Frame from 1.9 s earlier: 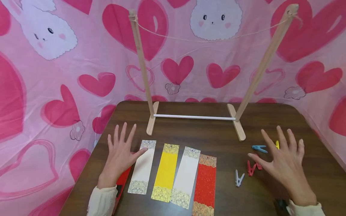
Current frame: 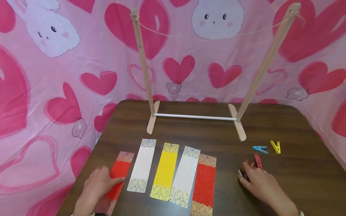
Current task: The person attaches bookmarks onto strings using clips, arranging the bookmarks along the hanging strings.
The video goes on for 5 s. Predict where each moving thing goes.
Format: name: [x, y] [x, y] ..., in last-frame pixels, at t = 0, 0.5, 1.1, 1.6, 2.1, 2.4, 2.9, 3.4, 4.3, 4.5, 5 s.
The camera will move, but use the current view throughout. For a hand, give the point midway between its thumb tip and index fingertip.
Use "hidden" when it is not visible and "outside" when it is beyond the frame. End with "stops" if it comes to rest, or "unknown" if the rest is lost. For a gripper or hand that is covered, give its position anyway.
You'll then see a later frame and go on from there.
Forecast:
red bookmark: [116, 182] [118, 177] [116, 168] [119, 155] [130, 140] [135, 130] [140, 116] [142, 99] [148, 68] [146, 65] [144, 62]
gray clip: [240, 174] [242, 174] [243, 167] [245, 155] [246, 142] [241, 138] [237, 119] [222, 94] [177, 32] [165, 23] [151, 20]
left hand: [115, 179] [115, 174] [114, 167] [117, 155] [128, 141] [133, 132] [138, 117] [140, 99] [146, 69] [145, 65] [143, 62]
right hand: [242, 177] [244, 177] [243, 169] [244, 154] [243, 149] [242, 138] [236, 122] [223, 95] [180, 27] [169, 16] [155, 7]

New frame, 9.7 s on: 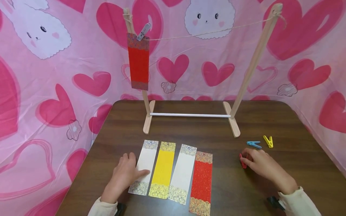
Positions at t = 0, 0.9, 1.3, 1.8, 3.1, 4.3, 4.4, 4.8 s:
white bookmark: [144, 167] [147, 169] [145, 169] [141, 162] [147, 132] [156, 111] [156, 108] [160, 101]
red clip: [243, 161] [241, 159] [241, 158] [240, 153] [241, 138] [232, 123] [230, 119] [226, 106]
left hand: [140, 168] [141, 173] [140, 175] [136, 163] [140, 138] [149, 117] [150, 115] [154, 107]
right hand: [242, 160] [242, 165] [242, 164] [241, 153] [241, 142] [234, 126] [233, 123] [227, 110]

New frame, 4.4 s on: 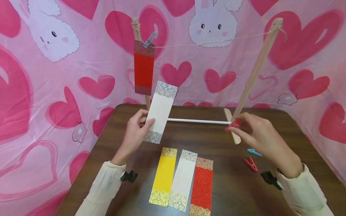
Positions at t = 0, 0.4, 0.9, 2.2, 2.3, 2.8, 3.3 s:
white bookmark: [160, 112] [164, 106] [165, 104] [168, 89] [168, 87] [169, 81] [170, 78]
red clip: [232, 126] [229, 114] [227, 110] [200, 64] [197, 57] [183, 38] [180, 42]
left hand: [153, 119] [157, 112] [158, 109] [163, 95] [163, 94] [164, 88] [164, 85]
right hand: [234, 129] [228, 117] [225, 113] [205, 65] [202, 56] [186, 32] [182, 34]

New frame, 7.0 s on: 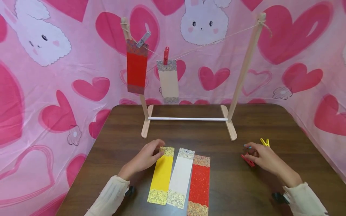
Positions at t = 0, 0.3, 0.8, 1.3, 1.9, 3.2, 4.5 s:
yellow bookmark: [162, 175] [162, 175] [161, 175] [162, 175] [166, 180] [164, 162] [177, 131]
red clip: [248, 160] [246, 157] [245, 157] [245, 157] [244, 156] [248, 146] [246, 121]
left hand: [164, 151] [164, 156] [162, 157] [161, 161] [159, 160] [161, 143] [171, 114]
right hand: [246, 153] [244, 159] [247, 160] [246, 160] [246, 160] [247, 147] [250, 118]

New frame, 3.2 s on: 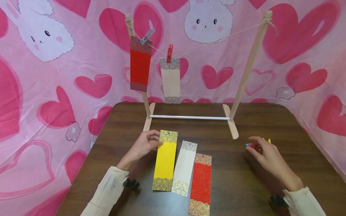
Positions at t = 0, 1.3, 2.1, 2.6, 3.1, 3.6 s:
yellow bookmark: [165, 160] [180, 129] [188, 106] [192, 94] [196, 87] [196, 87]
red clip: [251, 146] [250, 121] [238, 95] [231, 76] [216, 55] [202, 39]
left hand: [163, 141] [173, 112] [180, 91] [184, 78] [188, 71] [189, 70]
right hand: [249, 146] [253, 117] [243, 92] [235, 70] [220, 47] [204, 29]

